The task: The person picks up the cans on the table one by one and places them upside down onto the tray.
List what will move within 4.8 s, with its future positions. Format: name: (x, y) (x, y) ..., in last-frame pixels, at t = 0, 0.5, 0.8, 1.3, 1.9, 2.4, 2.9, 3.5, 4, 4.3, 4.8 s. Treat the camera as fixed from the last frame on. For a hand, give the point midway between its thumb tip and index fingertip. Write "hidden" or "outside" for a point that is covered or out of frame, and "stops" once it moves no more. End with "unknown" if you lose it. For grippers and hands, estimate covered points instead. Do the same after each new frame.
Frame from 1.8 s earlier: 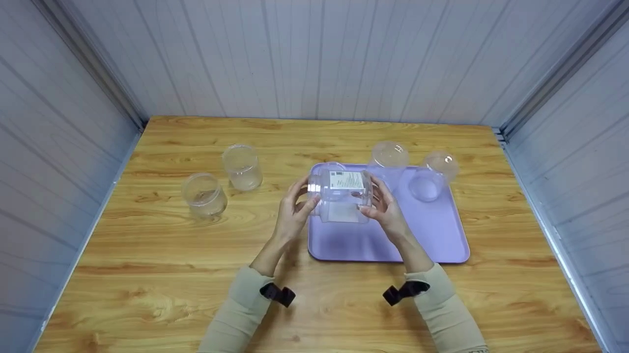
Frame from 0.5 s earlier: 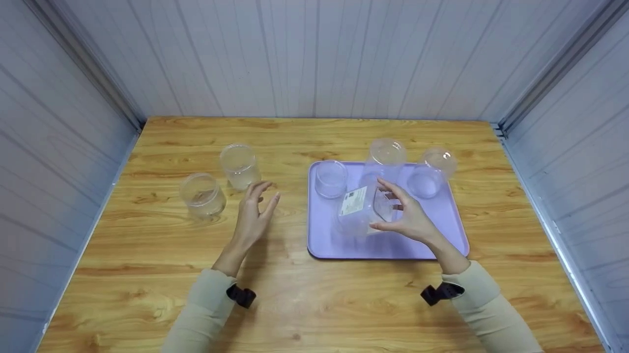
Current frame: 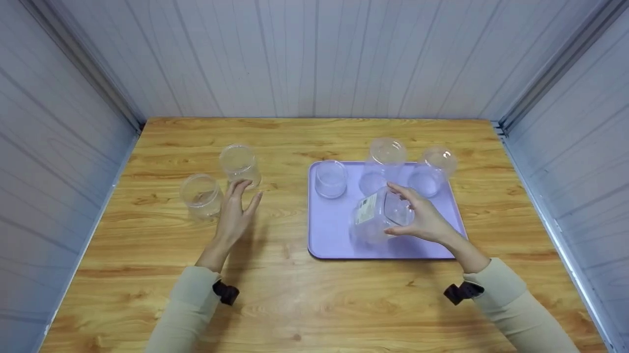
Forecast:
clear square container with label: (381, 215) (400, 216) (414, 220) (434, 222) (442, 220) stops
short clear round jar: (202, 197) (202, 197) (202, 197) (202, 197) (202, 197) (202, 197) (205, 197) (204, 200) (206, 208) (212, 212) (223, 220)
left hand: (254, 186) (232, 181) (222, 180) (211, 175) (206, 171) (208, 173) (206, 176) (206, 181) (205, 188) (208, 191) (216, 197)
right hand: (383, 206) (399, 210) (412, 214) (433, 214) (441, 213) (441, 211) (442, 209) (442, 207) (437, 197) (431, 193) (421, 187)

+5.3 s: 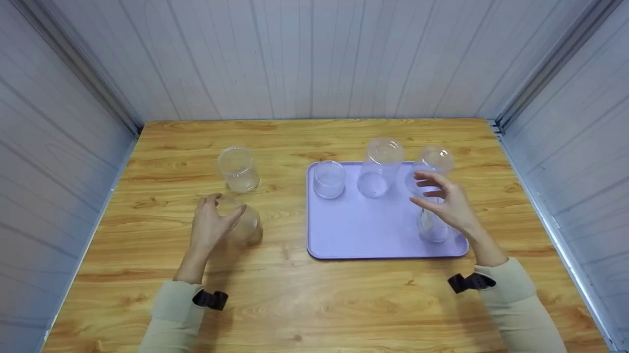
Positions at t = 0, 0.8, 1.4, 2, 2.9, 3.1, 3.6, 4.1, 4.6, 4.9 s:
short clear round jar: (237, 221) (264, 213) (287, 215) (311, 214) (339, 216) (342, 218) (346, 219) (348, 218) (362, 218) (365, 220)
left hand: (230, 199) (255, 195) (272, 196) (293, 196) (319, 199) (323, 200) (327, 201) (324, 197) (304, 185) (292, 180)
right hand: (410, 185) (395, 189) (385, 198) (369, 205) (355, 210) (355, 210) (355, 210) (355, 208) (361, 208) (361, 211)

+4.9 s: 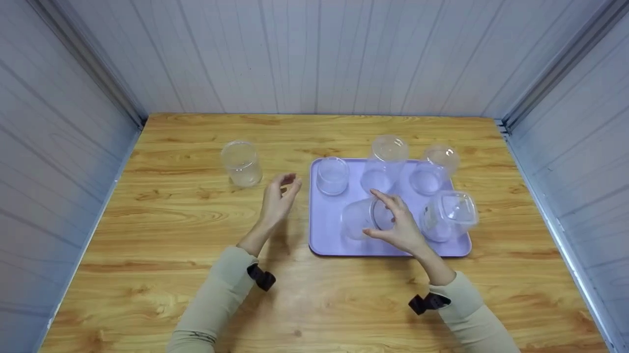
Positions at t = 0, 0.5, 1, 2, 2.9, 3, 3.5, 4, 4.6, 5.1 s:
short clear round jar: (368, 218) (374, 225) (381, 226) (386, 224) stops
tall clear round jar: (242, 164) (242, 164) (242, 164) (242, 164) (242, 164) (242, 164) (242, 164) (253, 164) (265, 165) (278, 173)
left hand: (295, 176) (271, 160) (260, 148) (244, 148) (242, 147) (242, 147) (243, 149) (254, 150) (263, 150) (268, 158)

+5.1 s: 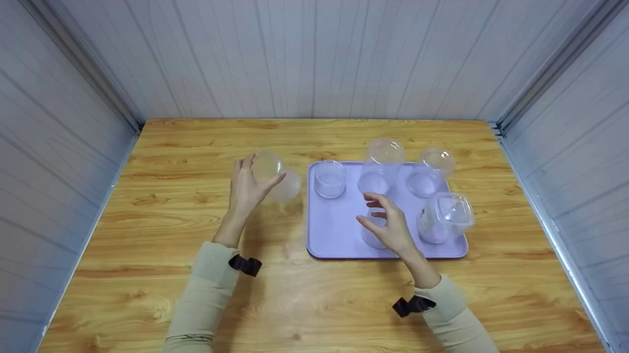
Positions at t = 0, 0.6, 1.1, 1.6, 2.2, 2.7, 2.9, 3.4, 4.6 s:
tall clear round jar: (276, 176) (294, 188) (312, 194) (324, 200) (326, 202) (327, 204) (330, 207) (335, 215) (333, 219)
left hand: (266, 161) (277, 173) (287, 180) (298, 187) (299, 190) (293, 189) (289, 190) (284, 194) (279, 169)
right hand: (357, 204) (349, 200) (344, 198) (343, 197) (342, 197) (344, 197) (343, 198) (332, 209) (321, 211)

